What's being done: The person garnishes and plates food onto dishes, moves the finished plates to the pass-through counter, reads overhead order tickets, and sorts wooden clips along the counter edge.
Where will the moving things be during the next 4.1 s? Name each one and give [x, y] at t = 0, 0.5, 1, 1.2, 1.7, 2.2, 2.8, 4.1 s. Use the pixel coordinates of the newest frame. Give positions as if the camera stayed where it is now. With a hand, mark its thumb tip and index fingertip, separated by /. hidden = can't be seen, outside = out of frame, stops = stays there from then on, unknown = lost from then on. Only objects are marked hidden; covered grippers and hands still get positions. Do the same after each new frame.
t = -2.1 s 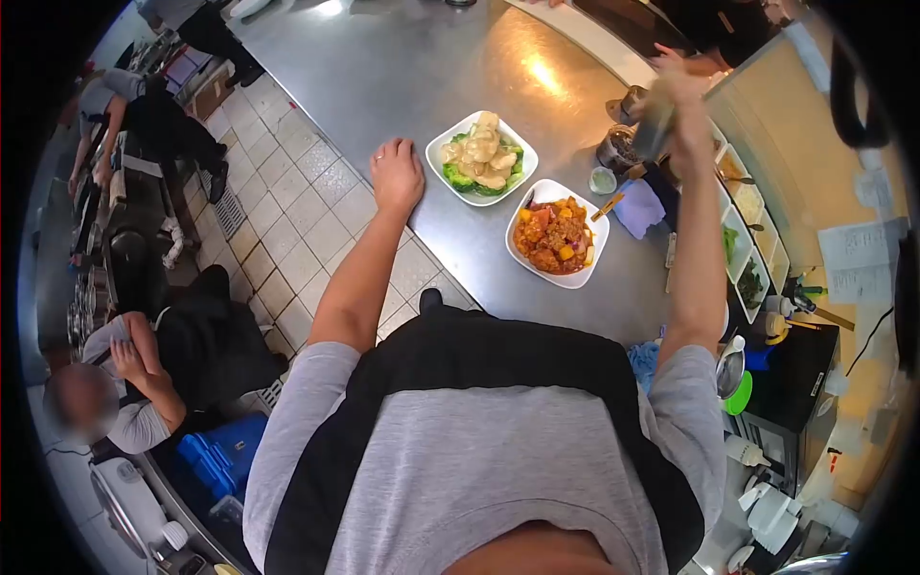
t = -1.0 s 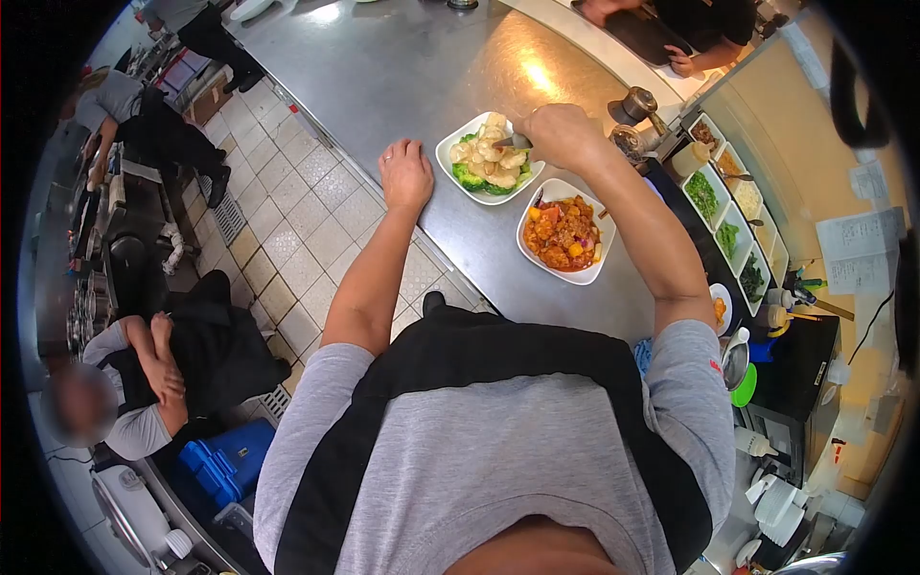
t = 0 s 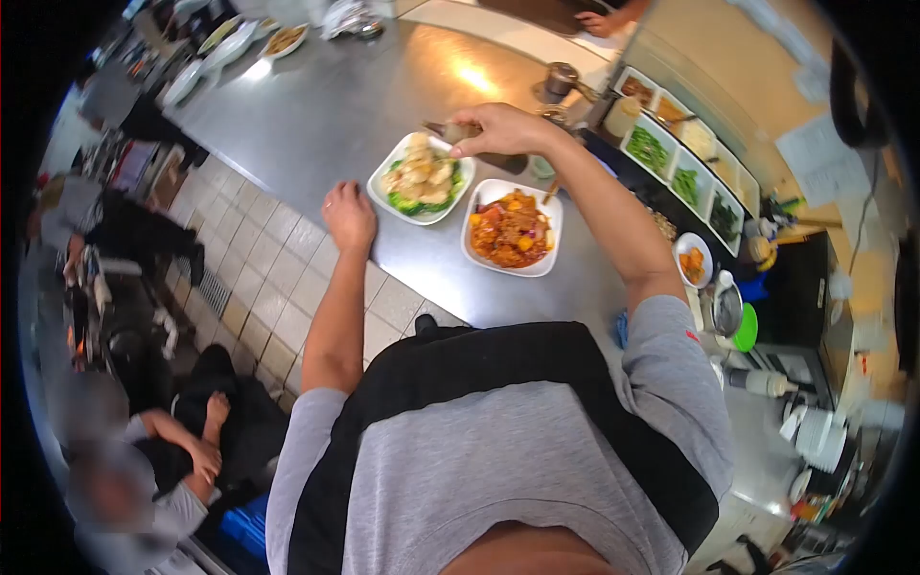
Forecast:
seasoning shaker bottle: [460, 132] [648, 67] [602, 107] hidden hidden hidden hidden hidden
wooden clothespin: hidden hidden hidden hidden [583, 90] [552, 46] [616, 219] [614, 215]
right hand: [456, 153]/[451, 128] [648, 51]/[663, 47] [636, 88]/[637, 85] [585, 47]/[585, 43] [572, 69]/[574, 70] [561, 51]/[564, 51] [615, 227]/[622, 220] [629, 217]/[633, 211]

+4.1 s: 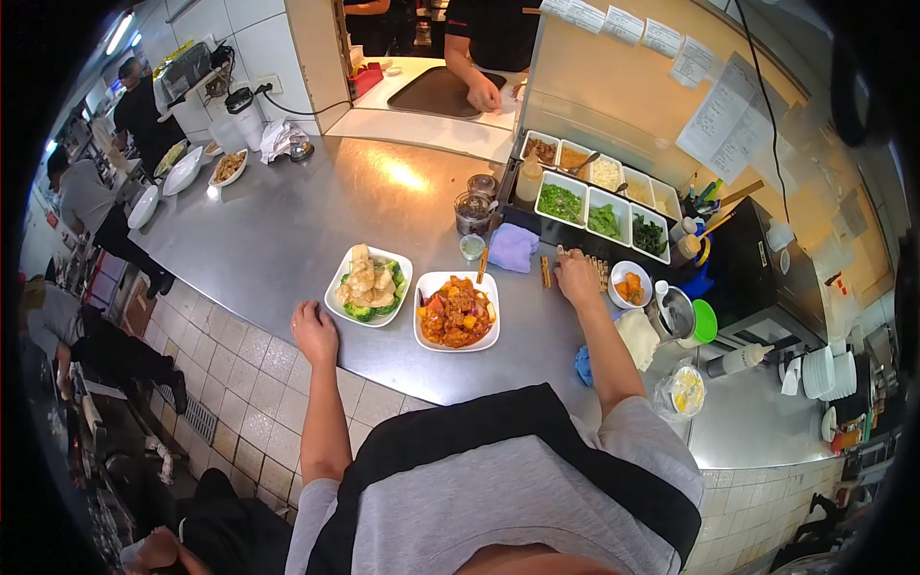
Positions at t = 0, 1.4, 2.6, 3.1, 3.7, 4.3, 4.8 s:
left hand: [319, 314]/[311, 302] [551, 23]/[551, 26] [280, 238]/[269, 217] [360, 367]/[357, 352] [370, 414]/[373, 392] [370, 417]/[368, 399] [370, 417]/[368, 399]
right hand: [558, 268]/[560, 262] [559, 30]/[564, 33] [620, 183]/[612, 173] [505, 440]/[509, 450] [535, 466]/[534, 460] [555, 448]/[529, 432] [522, 443]/[501, 428]

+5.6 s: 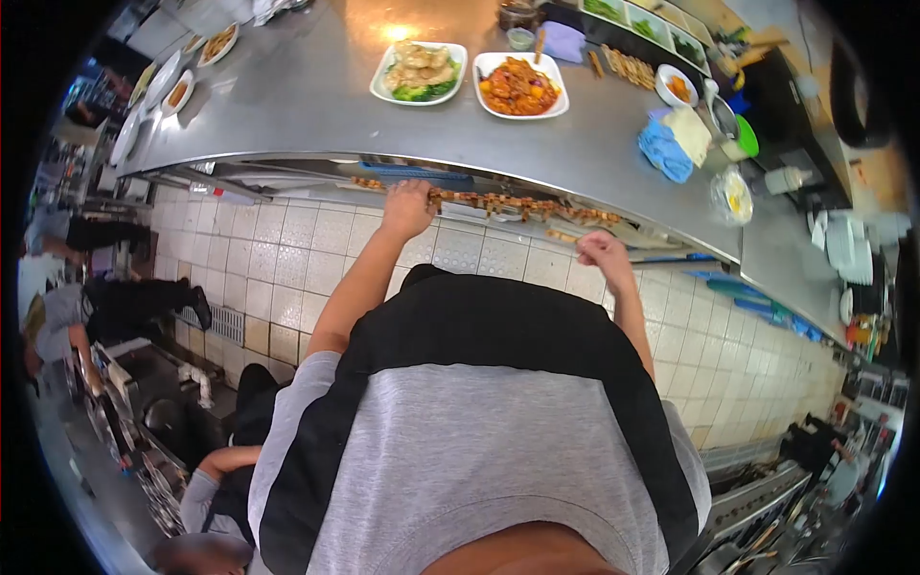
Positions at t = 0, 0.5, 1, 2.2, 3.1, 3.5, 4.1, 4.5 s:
white bowl of battered pieces on broccoli: [418, 73] [418, 73] [418, 73] [380, 26] [406, 54] [424, 78] stops
small white dish of fried rolls: [178, 93] [178, 93] [178, 93] [174, 93] [282, 56] [382, 0] outside outside
wooden clothespin: [565, 237] [462, 30] hidden outside [436, 16] [457, 41] stops
left hand: [431, 208]/[428, 188] [353, 182]/[350, 166] [322, 98]/[325, 90] [182, 93]/[188, 96] [275, 82]/[280, 81] [374, 19]/[380, 18] outside [321, 55]/[324, 48]
right hand: [581, 240]/[581, 242] [466, 18]/[474, 13] [474, 64]/[488, 80] [393, 31]/[402, 34] [423, 70]/[435, 64] [487, 115]/[478, 110] [576, 148]/[563, 143] [587, 137]/[577, 132]

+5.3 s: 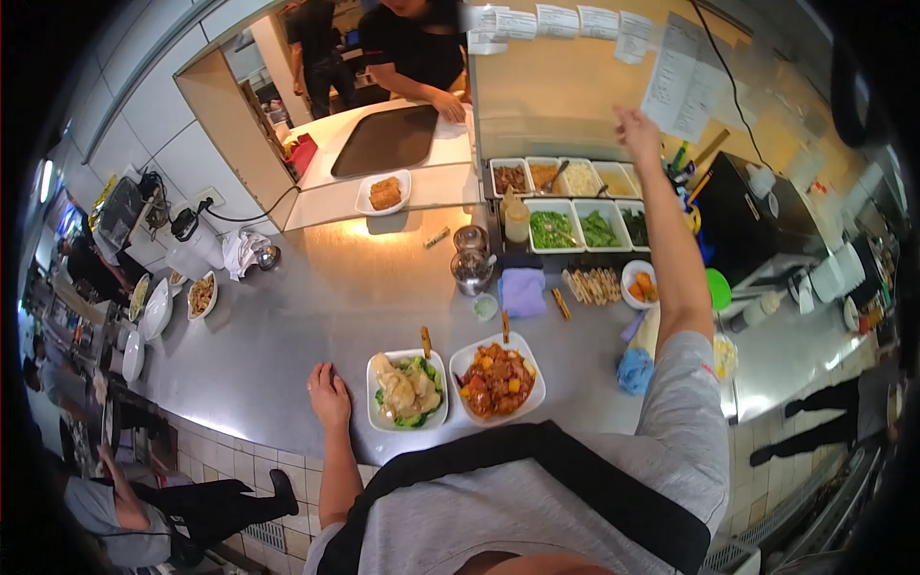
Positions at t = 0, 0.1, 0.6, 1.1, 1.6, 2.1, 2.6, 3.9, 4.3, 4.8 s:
white bowl of battered pieces on broccoli: [407, 390] [407, 390] [407, 390] [407, 390] [407, 390] [407, 390] [407, 390] [407, 390] [406, 388] [334, 359]
white paper order ticket: [598, 23] [598, 23] [595, 18] [502, 123] [291, 357] [265, 359] [220, 238] hidden hidden hidden
wooden clothespin: [425, 342] [425, 342] [425, 342] [425, 342] [425, 342] [425, 342] [425, 342] [425, 342] [426, 340] [342, 314]
left hand: [335, 379]/[327, 366] [336, 378]/[328, 365] [334, 374]/[327, 362] [358, 347]/[352, 333] [287, 355]/[299, 341] [255, 370]/[255, 354] [217, 241]/[214, 233] [315, 415]/[316, 408] [378, 411]/[384, 394] [311, 384]/[306, 367]
right hand: [619, 109]/[613, 110] [628, 70]/[627, 66] [599, 18]/[605, 27] [509, 117]/[510, 127] [292, 345]/[284, 331] [268, 329]/[269, 319] [421, 315]/[423, 298] [497, 392]/[506, 389] [489, 460]/[497, 463] [397, 427]/[405, 398]

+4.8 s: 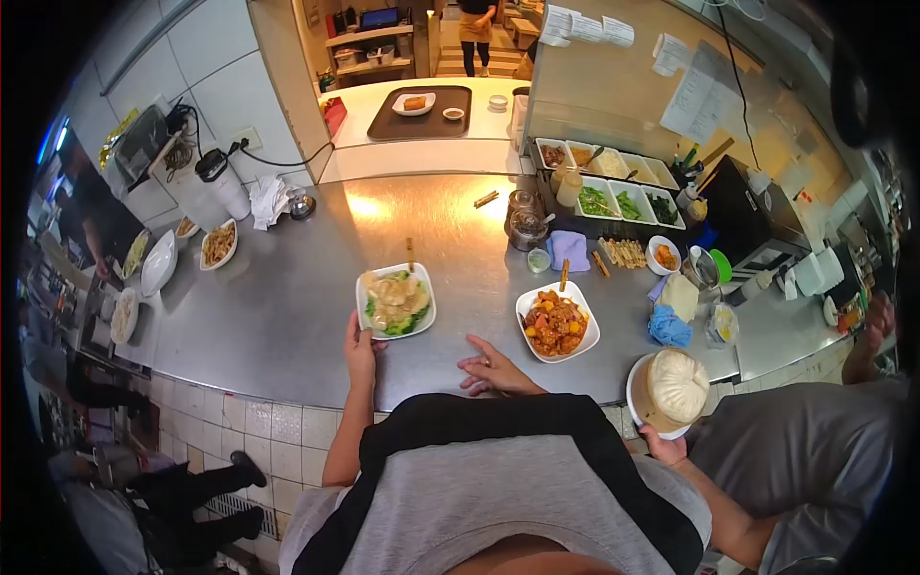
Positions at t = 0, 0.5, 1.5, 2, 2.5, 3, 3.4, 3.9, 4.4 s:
white bowl of battered pieces on broccoli: [395, 300] [376, 296] [378, 295] [379, 294] [379, 292] [380, 290] [369, 262] [367, 261] [381, 254]
large white plate of fried rice: [124, 315] [124, 315] [124, 315] [124, 315] [124, 315] [124, 315] [124, 315] [193, 263] [222, 327]
wooden clothespin: [410, 254] [383, 249] [387, 244] [387, 242] [388, 242] [387, 239] [382, 218] [377, 220] [390, 212]
left hand: [366, 327]/[358, 311] [353, 328]/[345, 315] [351, 334]/[340, 321] [351, 333]/[341, 321] [350, 334]/[340, 320] [352, 328]/[342, 313] [313, 285]/[317, 277] [190, 281]/[190, 294] [218, 357]/[224, 353]
right hand: [468, 367]/[468, 341] [443, 313]/[447, 286] [559, 56]/[557, 38] [574, 60]/[567, 40] [572, 55]/[563, 34] [507, 93]/[500, 76] [452, 263]/[435, 247] [406, 277]/[409, 273] [407, 270]/[414, 259]

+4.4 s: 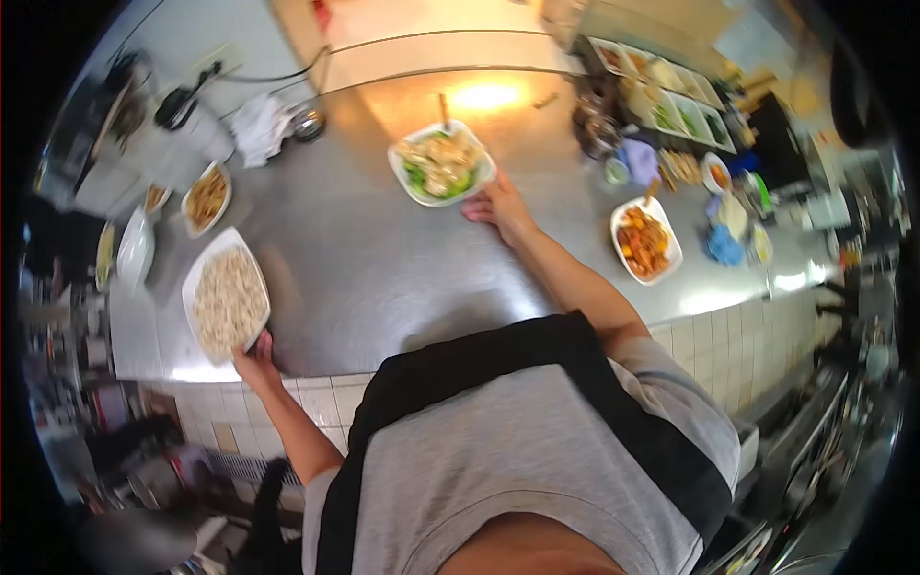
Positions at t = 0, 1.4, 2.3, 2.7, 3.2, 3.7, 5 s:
white bowl of battered pieces on broccoli: [441, 164] [435, 112] stops
large white plate of fried rice: [227, 296] [568, 179] [578, 178] [581, 179] [616, 201] [620, 219] [603, 178]
metal garnish spoon: hidden [634, 72] [625, 70] [644, 78] [643, 74] [574, 137] [641, 73]
wooden clothespin: [444, 112] [437, 68] stops
left hand: [239, 340]/[243, 330] [492, 233]/[482, 226] [496, 231]/[488, 225] [493, 233]/[481, 224] [503, 229]/[488, 221] [506, 228]/[469, 216] [509, 227]/[475, 215]
right hand: [484, 182]/[483, 167] [649, 62]/[646, 63] [639, 68]/[636, 68] [656, 73]/[660, 78] [671, 66]/[661, 66] [607, 139]/[594, 134] [663, 72]/[668, 78]

